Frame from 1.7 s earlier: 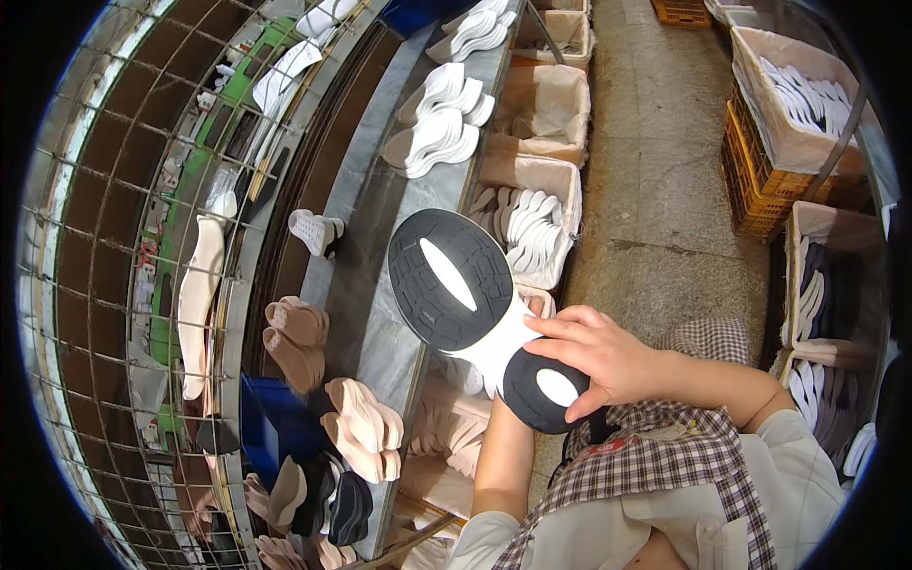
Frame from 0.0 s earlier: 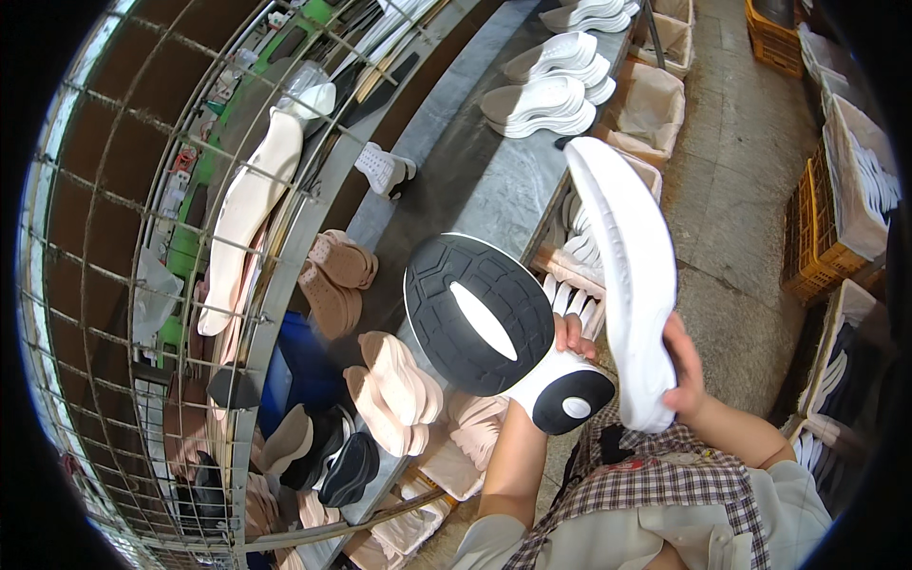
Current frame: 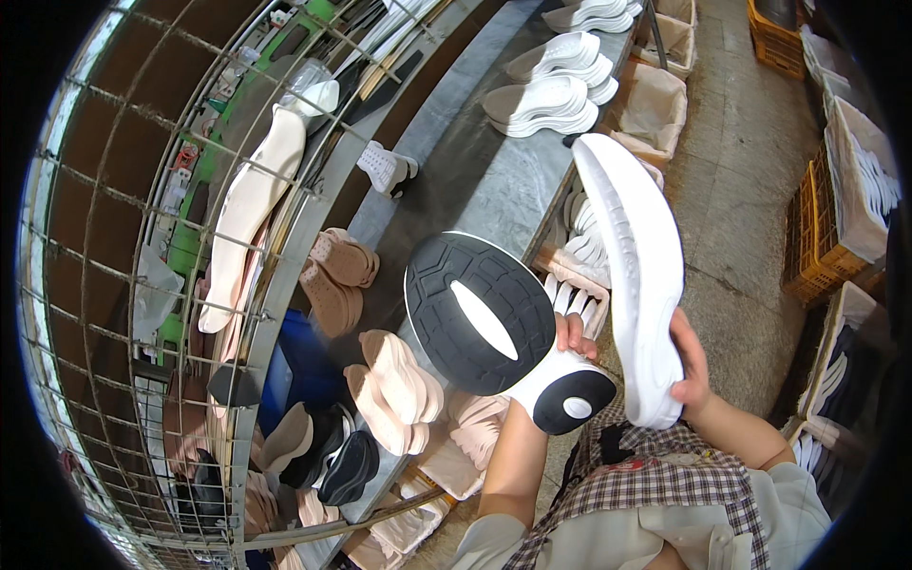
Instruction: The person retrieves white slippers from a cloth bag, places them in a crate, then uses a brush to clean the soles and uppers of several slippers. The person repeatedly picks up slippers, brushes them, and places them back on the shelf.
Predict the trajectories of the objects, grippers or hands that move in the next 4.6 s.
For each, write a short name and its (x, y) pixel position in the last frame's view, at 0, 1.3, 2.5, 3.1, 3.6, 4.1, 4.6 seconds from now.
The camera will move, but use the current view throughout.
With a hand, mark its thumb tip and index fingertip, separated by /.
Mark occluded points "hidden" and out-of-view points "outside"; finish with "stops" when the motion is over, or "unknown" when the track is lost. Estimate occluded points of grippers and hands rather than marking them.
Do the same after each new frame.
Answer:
white soles with black tread (pair): (507, 335) hidden (522, 335) (525, 329) (466, 355) (445, 348) (529, 432)
white soles with black tread (pair): (634, 278) (535, 313) (727, 283) (715, 274) (523, 196) (500, 186) (486, 217)
left hand: (517, 333)/(554, 350) (538, 325)/(563, 344) (551, 333)/(574, 358) (549, 329)/(580, 339) (449, 346)/(467, 342) (433, 349)/(416, 338) (519, 441)/(501, 436)
right hand: (668, 401)/(653, 315) (589, 428)/(579, 377) (769, 353)/(721, 285) (774, 289)/(714, 268) (577, 168)/(544, 183) (560, 152)/(557, 162) (609, 361)/(591, 360)

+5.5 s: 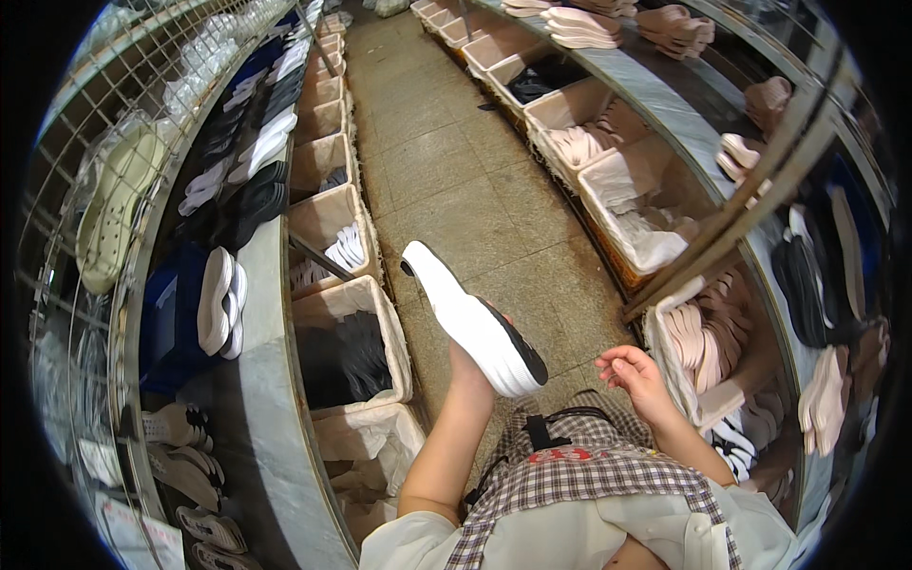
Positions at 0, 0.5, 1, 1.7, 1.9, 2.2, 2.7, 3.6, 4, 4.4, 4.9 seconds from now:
white soles with black tread (pair): (475, 325) (434, 147) (412, 81) (406, 38) (406, 35) (415, 23) (418, 25) (431, 14) stops
left hand: (464, 307)/(482, 303) (429, 142)/(440, 135) (409, 79)/(412, 82) (405, 34)/(404, 39) (404, 32)/(405, 36) (412, 20)/(415, 23) (416, 21)/(421, 26) (429, 12)/(431, 16) stops
right hand: (616, 361)/(605, 355) (566, 173)/(562, 175) (484, 79)/(483, 84) (475, 1)/(477, 0) (482, 1)/(485, 1) (490, 2)/(494, 1) outside (435, 3)/(436, 3) stops

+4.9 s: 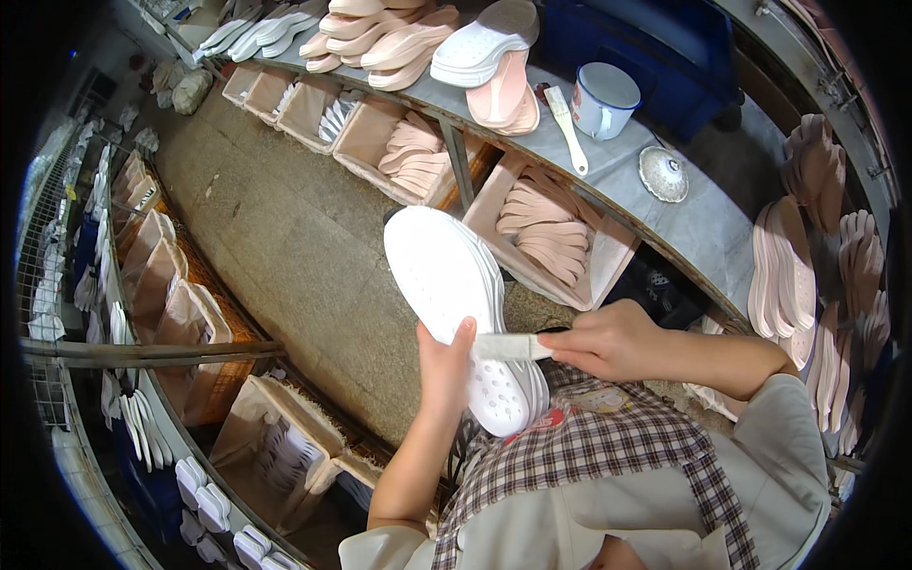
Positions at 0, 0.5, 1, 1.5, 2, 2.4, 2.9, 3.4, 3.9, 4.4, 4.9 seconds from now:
white soles with black tread (pair): (463, 311) (457, 311) (465, 311) (461, 294) (435, 256) (420, 252) (576, 318) (744, 504) (759, 555) (782, 534) (793, 544)
cream-handled brush: (513, 346) (517, 306) (510, 329) (510, 307) (653, 179) (630, 159) (630, 159) (630, 159) hidden hidden hidden
left hand: (465, 319)/(444, 304) (462, 317)/(443, 304) (464, 318)/(448, 303) (463, 301)/(451, 282) (429, 251)/(439, 240) (417, 247)/(425, 237) (562, 312)/(546, 277) (758, 497)/(777, 489) (769, 564)/outside unknown
right hand: (560, 348)/(545, 334) (564, 321)/(547, 305) (563, 348)/(548, 337) (559, 312)/(548, 291) (651, 182)/(640, 180) (633, 164)/(641, 151) (652, 383)/(706, 315) (707, 557)/(728, 558) outside outside/(737, 565) outside/(757, 568)

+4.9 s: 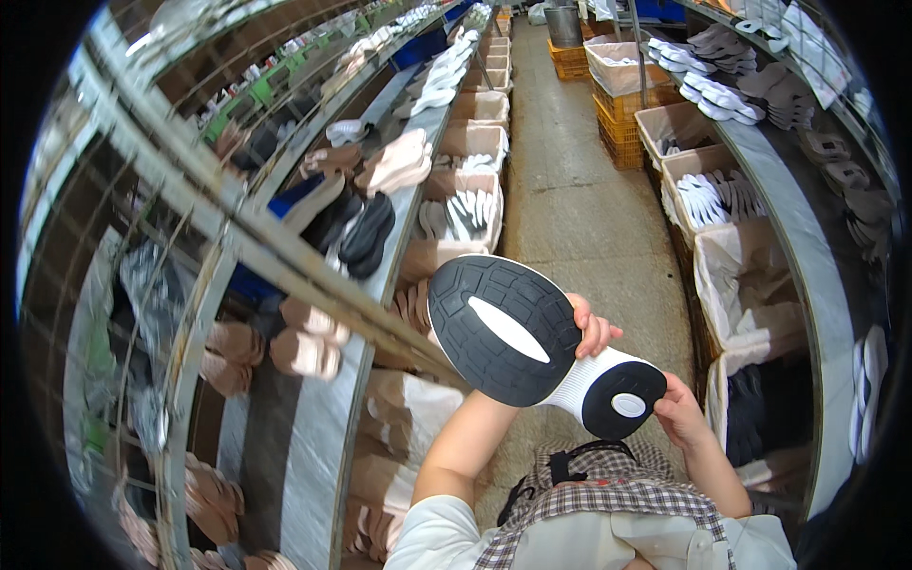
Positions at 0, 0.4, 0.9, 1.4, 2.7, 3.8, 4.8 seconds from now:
white soles with black tread (pair): (542, 345) (536, 195) (531, 118) (422, 95) stops
white soles with dark tread (pair): (349, 134) (349, 134) (349, 134) (349, 134) (379, 97) (501, 87) (496, 101)
left hand: (532, 310)/(584, 329) (524, 140)/(556, 147) (520, 93)/(527, 90) (415, 93)/(416, 97) (388, 106)/(390, 107) (492, 93)/(484, 96) (490, 110)/(489, 114)
right hand: (654, 406)/(644, 377) (628, 233)/(619, 224) (586, 125)/(573, 134) (555, 97)/(553, 103) (499, 101)/(497, 104) (512, 71)/(497, 84) (504, 85)/(495, 104)

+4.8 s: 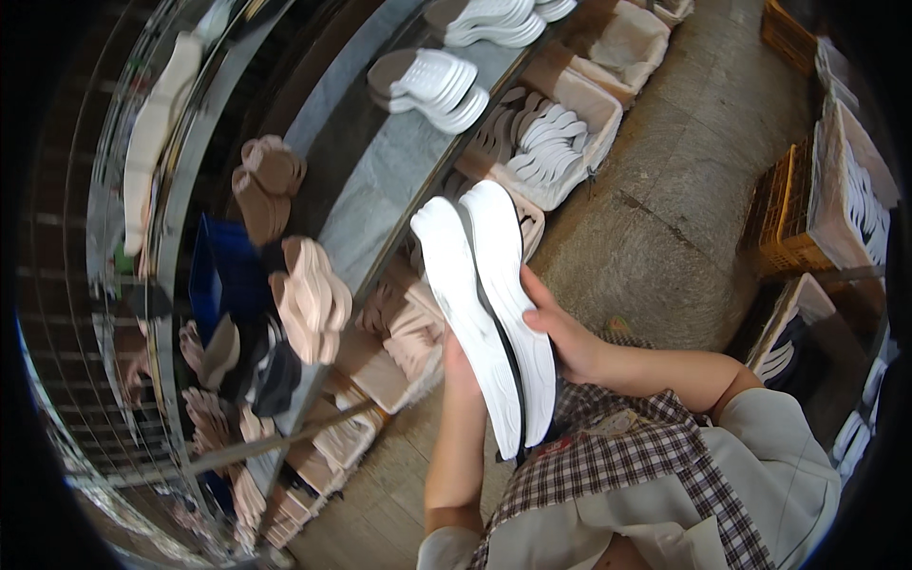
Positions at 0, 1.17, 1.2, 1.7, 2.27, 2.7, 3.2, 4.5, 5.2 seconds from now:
white soles with dark tread (pair): (487, 316) (358, 555) (355, 557) (316, 566) outside outside outside (275, 556) (274, 557)
left hand: (469, 312)/(484, 288) (368, 550)/(366, 533) (365, 552)/(362, 536) outside/(323, 557) outside/(309, 565) outside/(305, 568) outside/(303, 569) (281, 558)/(278, 552) (278, 557)/(277, 552)
right hand: (523, 310)/(514, 268) (359, 545)/(362, 531) (358, 547)/(359, 533) (325, 554)/(328, 550) (300, 567)/(306, 562) (287, 556)/(291, 556) (265, 535)/(265, 534) (243, 521)/(239, 517) (235, 515)/(235, 511)

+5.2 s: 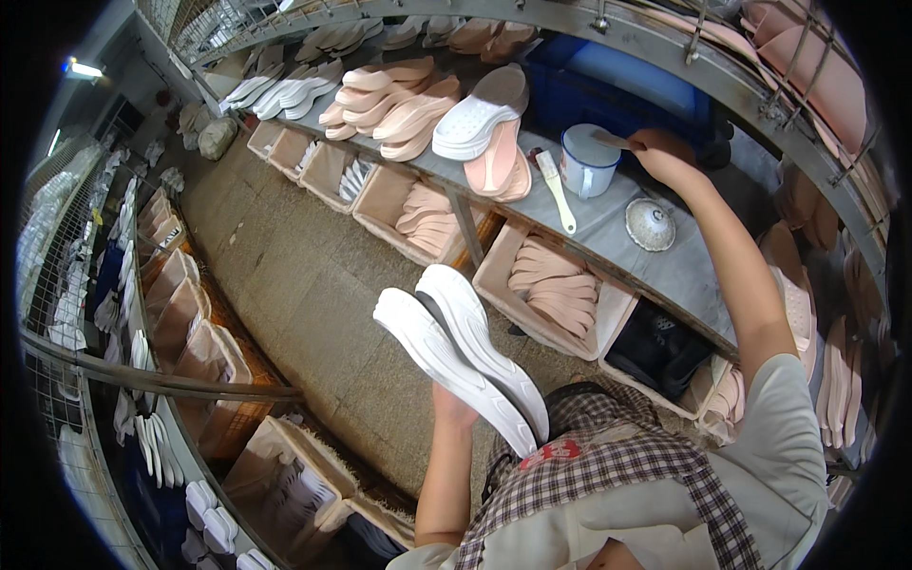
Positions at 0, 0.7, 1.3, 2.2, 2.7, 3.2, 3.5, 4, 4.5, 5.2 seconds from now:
white soles with dark tread (pair): (463, 356) (465, 368) (473, 373) (483, 371) (490, 367) (486, 375) (492, 375) (496, 360) (464, 375) (469, 365)
cream-handled brush: (616, 140) (512, 329) (492, 377) (497, 365) (485, 385) (511, 407) (523, 396) (545, 195) (593, 150) (517, 385)
left hand: (444, 352)/(461, 331) (451, 363)/(466, 339) (462, 361)/(480, 340) (473, 358)/(488, 338) (470, 358)/(484, 344) (461, 362)/(469, 347) (471, 358)/(468, 345) (474, 350)/(480, 338) (444, 371)/(463, 350) (438, 362)/(452, 343)
right hand: (626, 143)/(625, 141) (550, 343)/(541, 325) (538, 376)/(523, 359) (544, 362)/(529, 344) (545, 393)/(531, 381) (554, 399)/(540, 387) (565, 391)/(551, 374) (594, 236)/(590, 223) (608, 152)/(614, 151) (570, 399)/(556, 383)

